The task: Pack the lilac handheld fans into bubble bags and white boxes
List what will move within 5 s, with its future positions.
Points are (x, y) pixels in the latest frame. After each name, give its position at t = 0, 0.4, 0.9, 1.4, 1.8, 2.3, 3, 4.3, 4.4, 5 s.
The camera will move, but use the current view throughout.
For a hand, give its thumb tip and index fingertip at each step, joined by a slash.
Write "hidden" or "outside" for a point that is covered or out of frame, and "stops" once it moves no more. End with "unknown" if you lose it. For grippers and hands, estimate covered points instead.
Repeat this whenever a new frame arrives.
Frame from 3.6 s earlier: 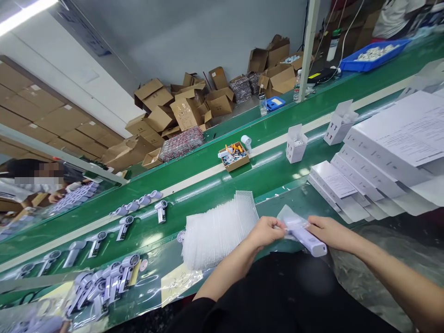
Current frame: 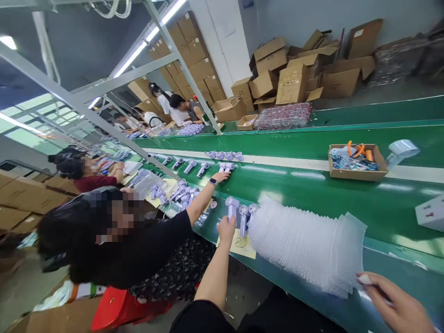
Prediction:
lilac handheld fan: (232, 209) (377, 276) outside outside outside outside outside outside outside outside
clear bubble bag: (352, 250) (352, 250) (358, 245) (398, 263) outside outside (442, 279) outside outside outside
left hand: (233, 217)/(234, 220) (355, 282)/(354, 283) (363, 280)/(360, 276) (398, 289)/(401, 293) outside (441, 309)/outside outside outside outside outside
right hand: (353, 285)/(352, 277) (381, 264)/(367, 257) outside outside outside outside outside outside outside outside

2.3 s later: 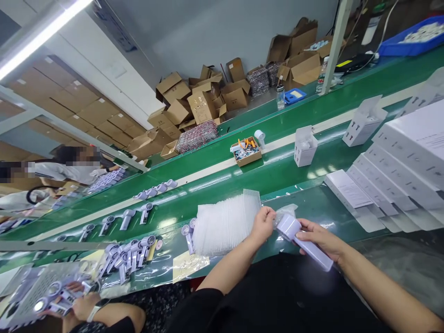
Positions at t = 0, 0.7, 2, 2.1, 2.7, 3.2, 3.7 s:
lilac handheld fan: (304, 240) (307, 250) (312, 234) (312, 230) (299, 224) (257, 211) (274, 206)
clear bubble bag: (284, 215) (269, 200) (310, 237) (310, 230) (299, 224) (256, 211) (272, 202)
white product box: hidden hidden hidden hidden (350, 192) (306, 200) (277, 209)
left hand: (275, 215)/(278, 218) (289, 231)/(292, 232) (302, 231)/(298, 230) (301, 229)/(296, 210) (288, 217)/(288, 220) (240, 209)/(238, 203) (258, 201)/(259, 199)
right hand: (296, 234)/(291, 224) (296, 232)/(298, 224) (323, 236)/(330, 245) (324, 230)/(327, 238) (333, 204)/(343, 206) (309, 216)/(312, 212) (281, 220)/(279, 209)

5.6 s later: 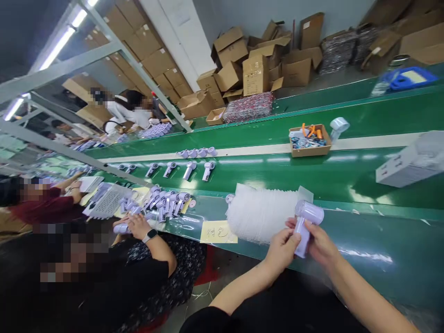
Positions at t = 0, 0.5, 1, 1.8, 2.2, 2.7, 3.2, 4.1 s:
lilac handheld fan: (305, 226) (392, 271) (384, 280) (392, 290) (415, 284) outside (370, 213) (392, 225)
clear bubble bag: (302, 199) (345, 214) outside outside hidden hidden outside outside
white product box: hidden hidden hidden hidden hidden hidden outside (340, 223)
left hand: (294, 234)/(297, 235) (313, 237)/(311, 236) (342, 231)/(343, 234) (380, 274)/(378, 272) (407, 269)/(393, 262) outside (355, 194)/(341, 188) (386, 222)/(376, 213)
right hand: (306, 219)/(296, 220) (388, 262)/(384, 255) (373, 261)/(363, 252) (381, 262)/(385, 266) (436, 290)/outside outside outside (372, 242)/(377, 221)

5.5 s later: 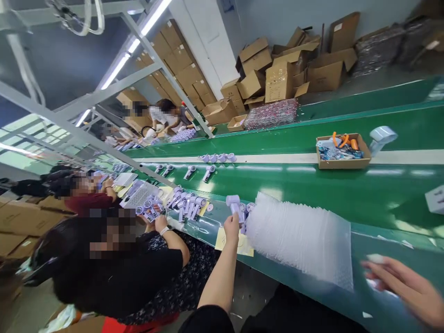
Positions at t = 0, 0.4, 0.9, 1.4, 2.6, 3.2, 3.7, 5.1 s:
lilac handheld fan: (234, 207) (393, 266) outside outside outside outside outside outside
clear bubble bag: (338, 252) (340, 244) (347, 239) (398, 268) outside outside (407, 279) (440, 256)
left hand: (238, 211)/(241, 220) (363, 301)/(354, 280) (347, 274)/(347, 275) (410, 277)/(397, 274) outside outside outside (431, 239)/(408, 226)
right hand: (363, 254)/(356, 249) (389, 251)/(382, 248) outside outside/(433, 306) outside outside outside outside

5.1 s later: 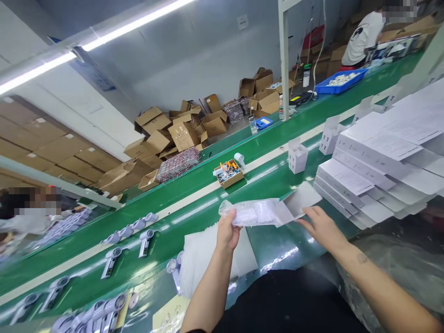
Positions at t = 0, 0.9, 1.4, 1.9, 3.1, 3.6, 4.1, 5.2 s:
lilac handheld fan: (257, 214) (272, 201) hidden hidden hidden hidden hidden hidden
clear bubble bag: (253, 214) (272, 200) hidden hidden hidden hidden hidden hidden
white product box: (298, 203) (270, 201) (283, 178) (297, 156) stops
lilac handheld fan: hidden hidden (169, 274) (167, 274) (277, 250) (287, 251) (287, 244) (286, 227)
clear bubble bag: hidden hidden hidden (232, 246) (248, 230) (252, 221) (253, 223) (285, 229)
left hand: (237, 210)/(238, 208) (277, 231)/(271, 221) (167, 285)/(171, 285) (171, 282)/(170, 286) (259, 244)/(259, 244) (261, 246)/(264, 247) (274, 241)/(276, 241) (278, 220)/(272, 222)
right hand: (300, 220)/(301, 214) (275, 205)/(273, 197) unknown

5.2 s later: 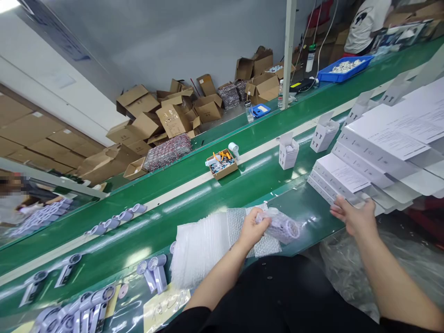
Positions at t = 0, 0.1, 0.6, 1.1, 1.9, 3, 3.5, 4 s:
lilac handheld fan: (280, 226) (278, 222) (265, 201) (269, 204) (269, 202) (266, 173) hidden hidden
clear bubble bag: (279, 226) (276, 222) (262, 198) (264, 203) (261, 202) (266, 173) hidden hidden
white product box: (329, 190) (328, 188) (280, 208) (281, 204) hidden (262, 171) (253, 170) (244, 169)
lilac handheld fan: hidden hidden hidden hidden hidden (138, 275) (130, 283) (125, 274)
left hand: (272, 219)/(266, 219) (265, 212)/(260, 214) (249, 196)/(244, 195) (254, 195)/(248, 200) (260, 197)/(260, 199) (246, 220)/(249, 218) (147, 285)/(145, 288) (145, 273)/(152, 277)
right hand: (328, 196)/(342, 194) (336, 194)/(349, 194) (279, 219)/(280, 209) (282, 216)/(281, 200) unknown

